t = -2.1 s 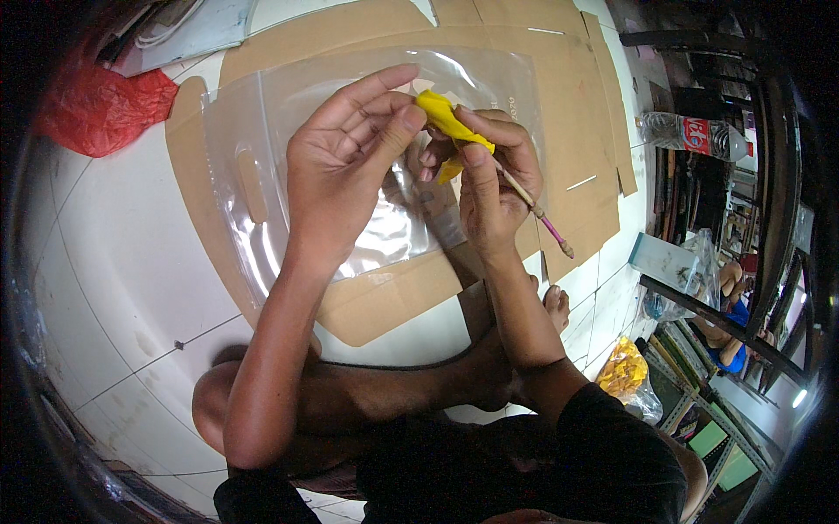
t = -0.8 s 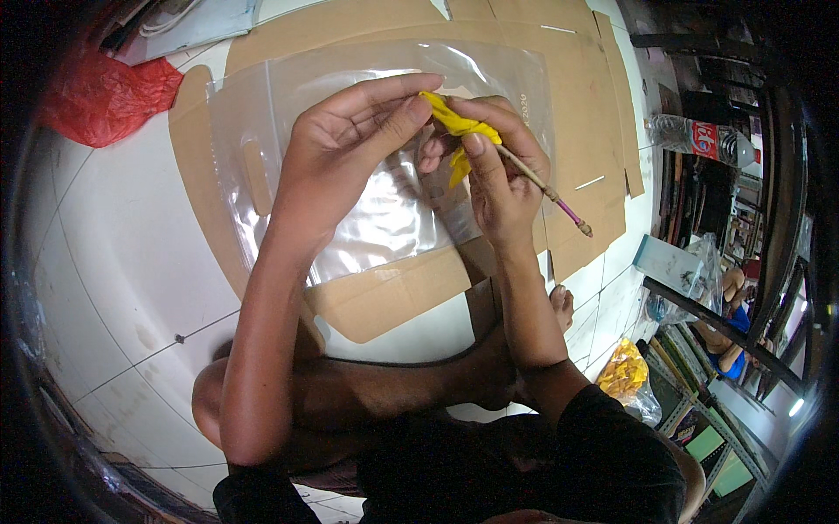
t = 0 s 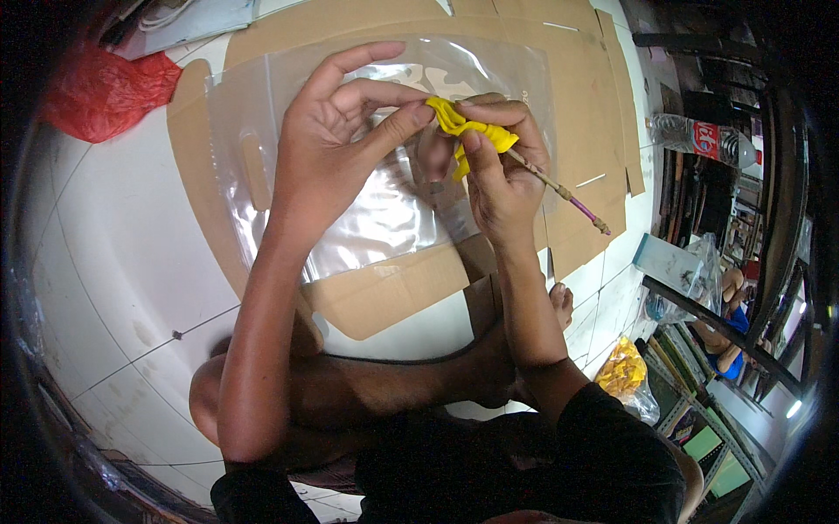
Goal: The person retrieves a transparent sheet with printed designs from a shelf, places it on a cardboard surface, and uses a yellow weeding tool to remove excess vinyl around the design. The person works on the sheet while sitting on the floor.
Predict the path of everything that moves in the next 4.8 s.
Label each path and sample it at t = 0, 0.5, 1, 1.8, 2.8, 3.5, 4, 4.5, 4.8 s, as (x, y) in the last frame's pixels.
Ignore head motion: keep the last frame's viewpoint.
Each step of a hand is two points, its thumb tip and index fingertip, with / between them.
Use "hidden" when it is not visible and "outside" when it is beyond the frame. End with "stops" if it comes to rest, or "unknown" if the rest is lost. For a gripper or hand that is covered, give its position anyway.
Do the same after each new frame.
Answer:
thin stick tool with yellow cloth tip: (506, 143) (514, 135) (506, 109) (511, 109) (482, 119) (529, 108) (500, 113) (494, 116) (496, 119)
left hand: (419, 111)/(402, 57) (402, 152)/(381, 78) (429, 142)/(413, 94) (397, 149)/(379, 82) (383, 171)/(348, 85) (428, 114)/(428, 92) (430, 121)/(419, 90) (420, 128)/(387, 77) (412, 129)/(387, 86)
right hand: (459, 133)/(457, 112) (473, 128)/(469, 117) (490, 111)/(465, 98) (476, 106)/(466, 96) (433, 124)/(429, 119) (504, 111)/(486, 98) (474, 113)/(441, 99) (459, 127)/(434, 111) (478, 102)/(413, 105)

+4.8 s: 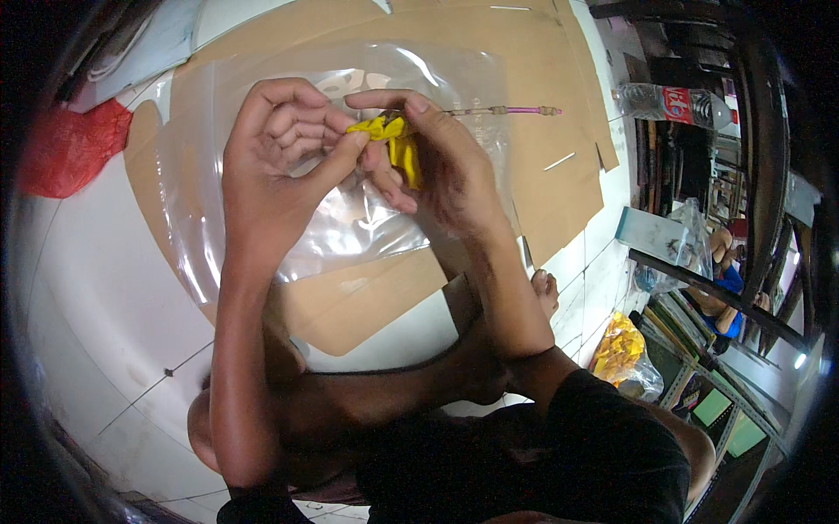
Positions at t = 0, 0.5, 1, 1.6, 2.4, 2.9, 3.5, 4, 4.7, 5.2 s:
thin stick tool with yellow cloth tip: (440, 114) (453, 118) (449, 122) (458, 109) (432, 128) (422, 132) (417, 135) (474, 95) (463, 92) (432, 102)
transparent printed plastic sheet: (343, 173) (343, 173) (343, 173) (343, 173) (343, 173) (343, 173) (343, 173) (330, 160) (327, 161) (316, 163)
left hand: (355, 139)/(323, 99) (353, 126)/(317, 73) (353, 126)/(314, 78) (354, 174)/(339, 94) (363, 184)/(313, 94) (364, 181)/(309, 95) (364, 181)/(307, 95) (354, 188)/(319, 91) (343, 194)/(315, 92) (344, 194)/(314, 92)
right hand: (418, 100)/(354, 114) (417, 106)/(364, 111) (416, 109)/(367, 113) (414, 103)/(394, 119) (379, 129)/(375, 138) (374, 136)/(372, 142) (369, 142)/(368, 147) (490, 84)/(468, 92) (435, 81)/(407, 83) (375, 110)/(368, 116)

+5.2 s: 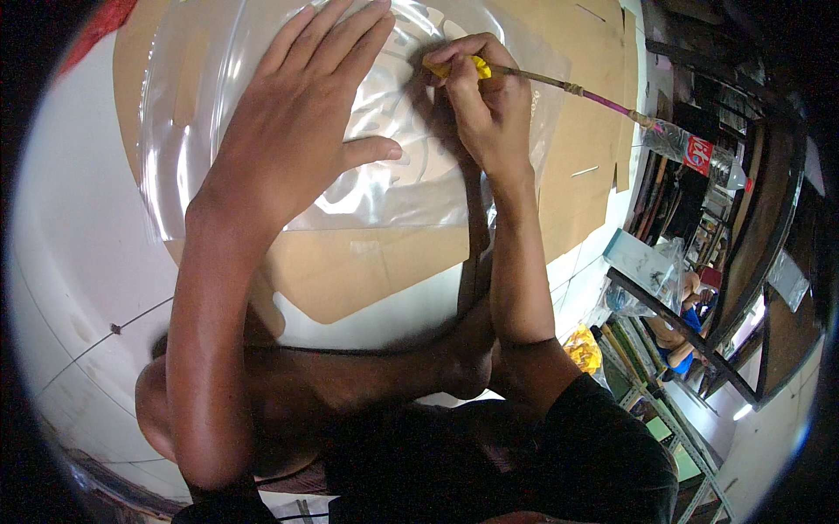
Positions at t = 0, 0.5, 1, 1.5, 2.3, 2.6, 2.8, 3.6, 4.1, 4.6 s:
thin stick tool with yellow cloth tip: (516, 73) (509, 72) (510, 69) (507, 74) (504, 70) (502, 70) (516, 70) (504, 73) (504, 74) (562, 72)
left hand: (382, 140)/(394, 12) (399, 141)/(385, 13) unknown
right hand: (451, 58)/(435, 62) (438, 62)/(430, 66) (448, 56)/(435, 59) (435, 62)/(425, 67) (435, 62)/(429, 68) (436, 63)/(428, 70) (451, 58)/(439, 64) (432, 70)/(425, 76) (429, 71)/(427, 77) (571, 61)/(552, 55)

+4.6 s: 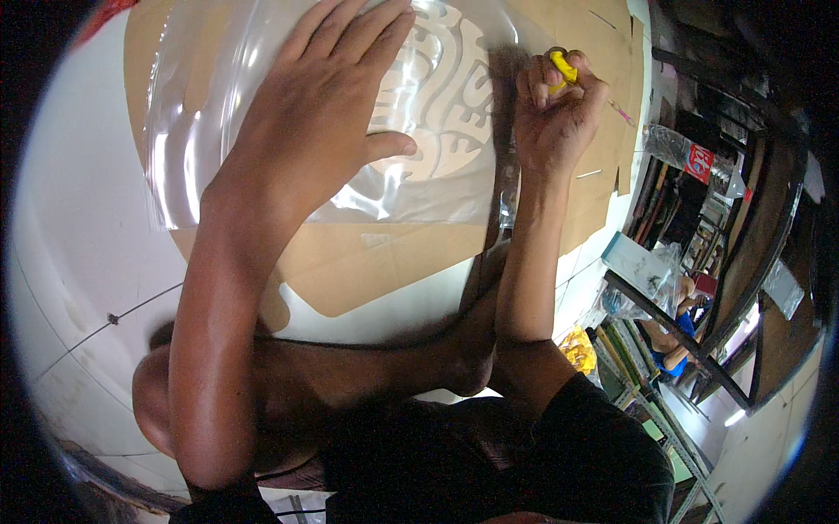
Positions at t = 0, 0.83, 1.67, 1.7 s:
thin stick tool with yellow cloth tip: (574, 76) (618, 144) (567, 190) (566, 191)
transparent printed plastic sheet: (380, 86) (391, 105) (362, 89) (361, 95)
left hand: (412, 135)/(404, 8) (375, 122)/(445, 30) (186, 43)/(175, 34) (186, 47)/(175, 38)
right hand: (583, 66)/(565, 59) (630, 136)/(614, 125) (559, 165)/(550, 159) (558, 165)/(549, 159)

